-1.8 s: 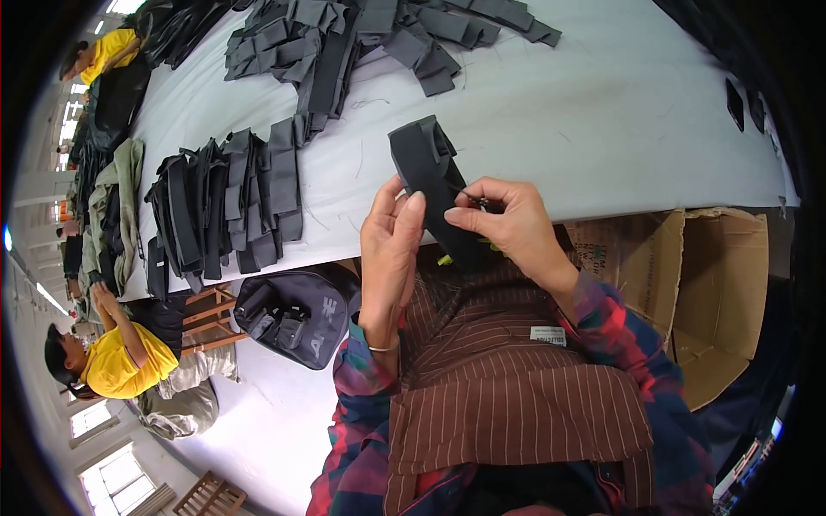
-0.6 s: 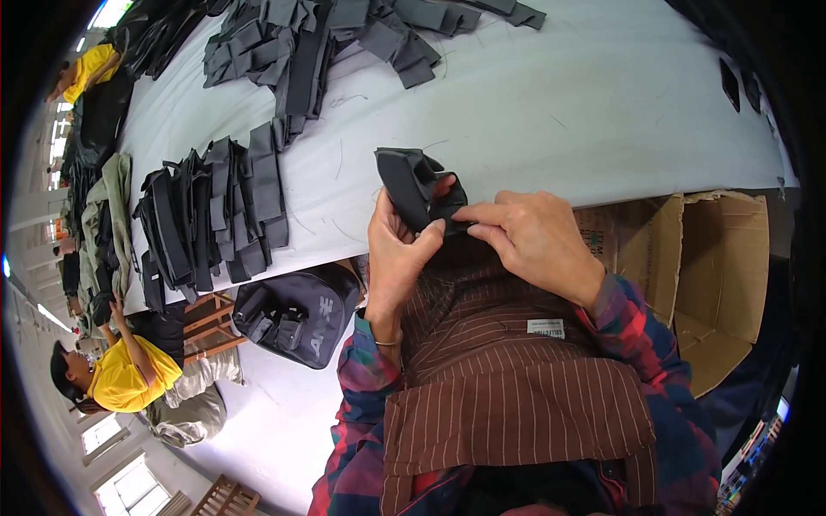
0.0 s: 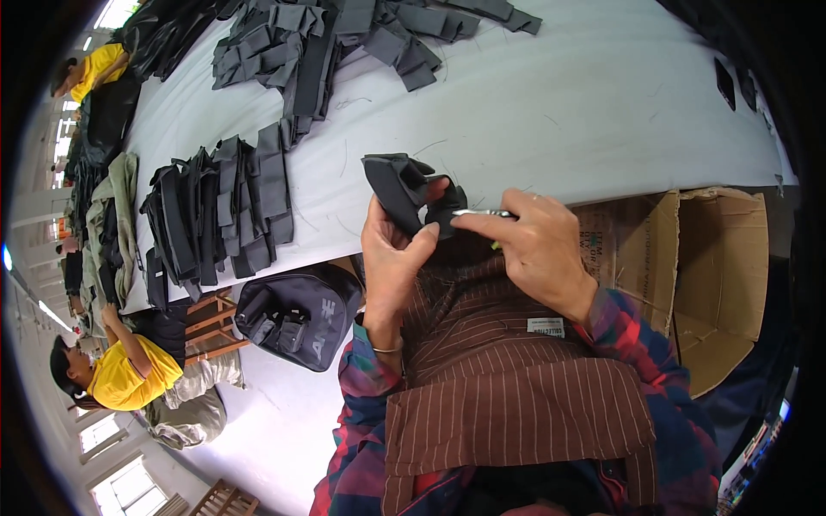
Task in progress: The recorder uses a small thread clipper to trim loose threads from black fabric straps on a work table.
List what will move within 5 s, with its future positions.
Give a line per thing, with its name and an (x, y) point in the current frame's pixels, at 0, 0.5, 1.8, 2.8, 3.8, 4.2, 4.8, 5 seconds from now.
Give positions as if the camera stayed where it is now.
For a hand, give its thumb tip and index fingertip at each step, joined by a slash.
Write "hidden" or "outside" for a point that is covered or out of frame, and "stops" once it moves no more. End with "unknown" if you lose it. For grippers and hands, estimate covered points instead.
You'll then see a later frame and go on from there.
black fabric strap: (407, 196) (411, 201) (190, 199) (190, 214) stops
black fabric strap: hidden hidden hidden outside (327, 130) (331, 130) (359, 138) (381, 139)
thread clipper with green cord: (480, 213) (485, 220) (489, 158) (513, 147) (370, 55) (333, 71) (407, 67) (415, 99)
left hand: (434, 227)/(417, 178) (430, 232)/(417, 185) (204, 201)/(189, 191) outside (290, 122)/(327, 121) (298, 125)/(330, 121) (357, 144)/(350, 130) (371, 151)/(365, 127)
right hand: (500, 231)/(470, 223) (483, 227)/(485, 212) (471, 164)/(467, 192) (496, 150)/(493, 171) (359, 60)/(354, 56) (315, 61)/(317, 79) (399, 70)/(394, 67) (421, 101)/(411, 82)

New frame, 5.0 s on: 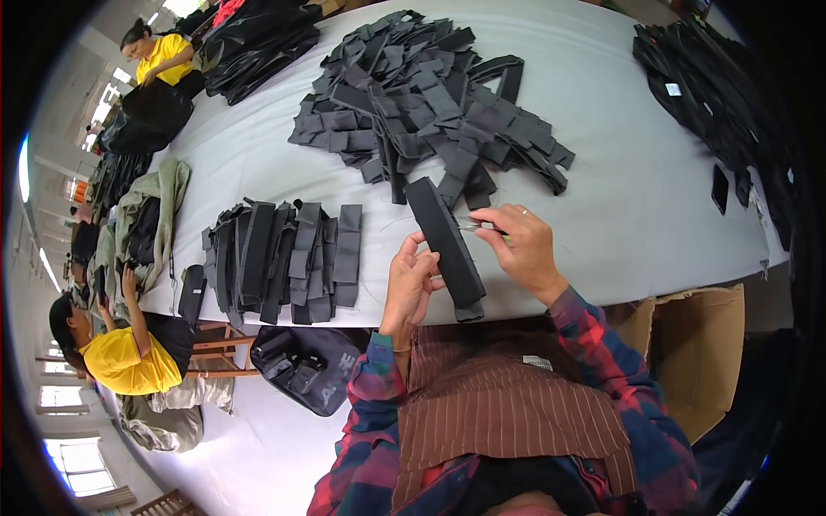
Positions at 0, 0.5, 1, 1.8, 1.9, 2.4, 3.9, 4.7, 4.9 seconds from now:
black fabric strap: (445, 245) (468, 266) (467, 268) (476, 278) (476, 279) (483, 278) (465, 255) (472, 262) (471, 262)
thread clipper with green cord: (480, 226) (492, 226) (487, 237) (495, 210) (490, 211) (500, 238) (512, 271) (516, 270) (498, 281)
left hand: (438, 253)/(434, 232) (457, 269)/(457, 245) (458, 272)/(454, 247) (471, 288)/(469, 250) (470, 288)/(467, 251) (475, 284)/(474, 247) (458, 289)/(445, 238) (463, 298)/(445, 239) (470, 299)/(443, 235)
right hand: (483, 228)/(480, 212) (493, 230)/(494, 215) (493, 240)/(494, 227) (497, 213)/(499, 204) (493, 214)/(494, 205) (487, 245)/(487, 229) (511, 279)/(509, 262) (512, 278)/(513, 266) (501, 287)/(502, 274)

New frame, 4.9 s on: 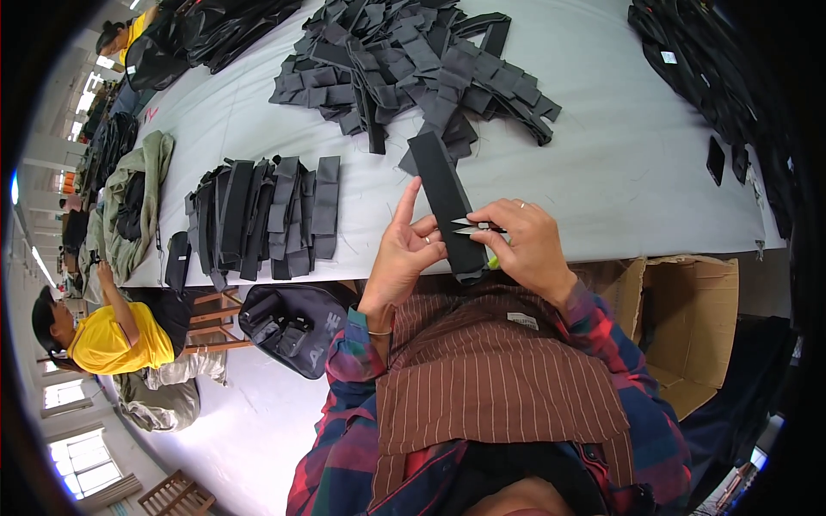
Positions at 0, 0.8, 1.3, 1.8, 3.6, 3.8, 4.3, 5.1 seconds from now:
black fabric strap: (448, 206) (444, 198) (429, 191) (440, 194) (435, 227) stops
thread clipper with green cord: (476, 226) (488, 234) (469, 247) (484, 235) hidden hidden (469, 210) (461, 212)
left hand: (447, 244)/(419, 180) (454, 248)/(456, 201) (447, 244)/(454, 222) (454, 241)/(450, 206) (428, 227)/(429, 211) (429, 230)/(433, 214) (435, 234)/(430, 222) (430, 238)/(425, 225)
right hand: (480, 231)/(480, 218) (475, 250)/(466, 214) (475, 254)/(472, 240) (487, 236)/(474, 224) (472, 229)/(469, 212) (474, 234)/(469, 218) (477, 215)/(476, 203) (468, 216)/(465, 204)

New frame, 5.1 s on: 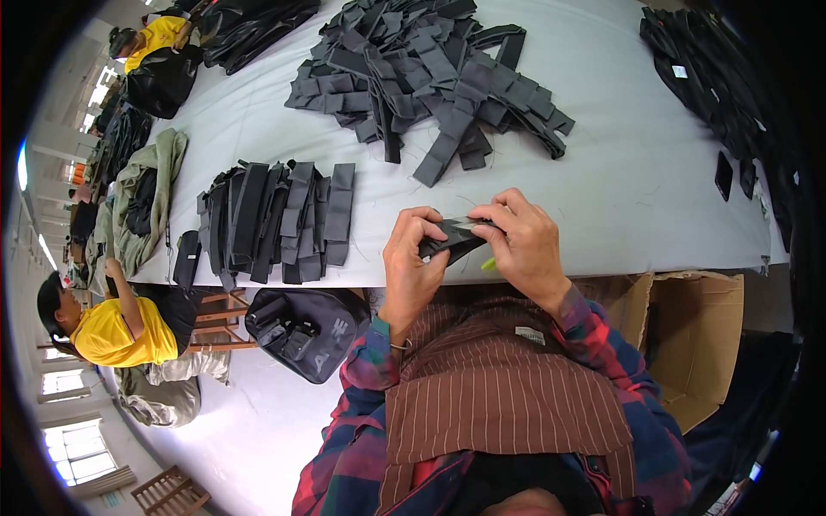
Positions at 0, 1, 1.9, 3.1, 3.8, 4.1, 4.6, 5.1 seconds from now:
black fabric strap: (454, 239) (455, 209) (467, 206) (456, 201) (461, 207) (439, 212) (458, 221) (470, 229)
thread clipper with green cord: (475, 224) (489, 217) (503, 211) (466, 230) (476, 209) (486, 232) (483, 256) (499, 227)
left hand: (443, 249)/(439, 236) (442, 253)/(432, 250) (430, 258)/(428, 251) (435, 264)/(438, 254) (435, 253)/(427, 247) (422, 237)/(424, 228) (435, 238)/(437, 222) (461, 239)/(469, 234)
right hand: (481, 228)/(479, 216) (491, 225)/(493, 212) (507, 220)/(498, 206) (471, 235)/(473, 225) (475, 214)/(478, 201) (479, 247)/(475, 219) (479, 259)/(473, 248) (483, 232)/(484, 231)

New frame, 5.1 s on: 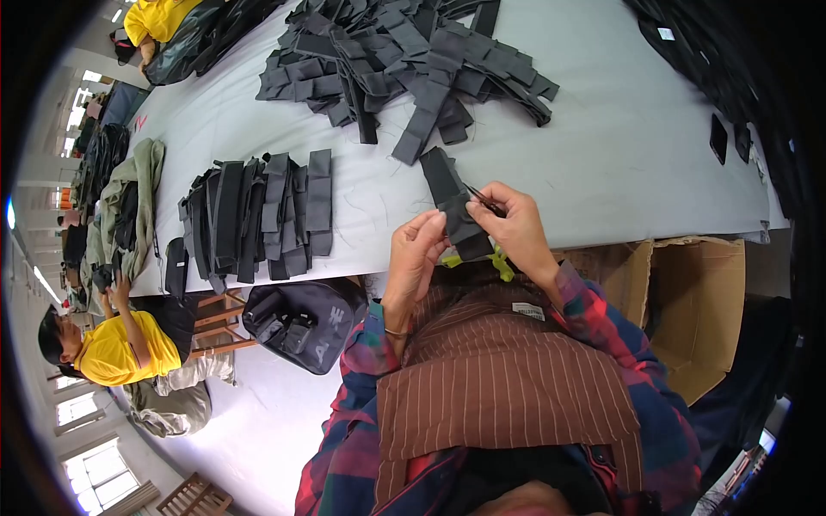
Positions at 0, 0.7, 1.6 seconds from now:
black fabric strap: (454, 206) (448, 198) (460, 251)
thread clipper with green cord: (485, 201) (476, 236) (481, 214)
right hand: (469, 208)/(470, 207) (484, 241)/(489, 232) (470, 219)/(472, 214)

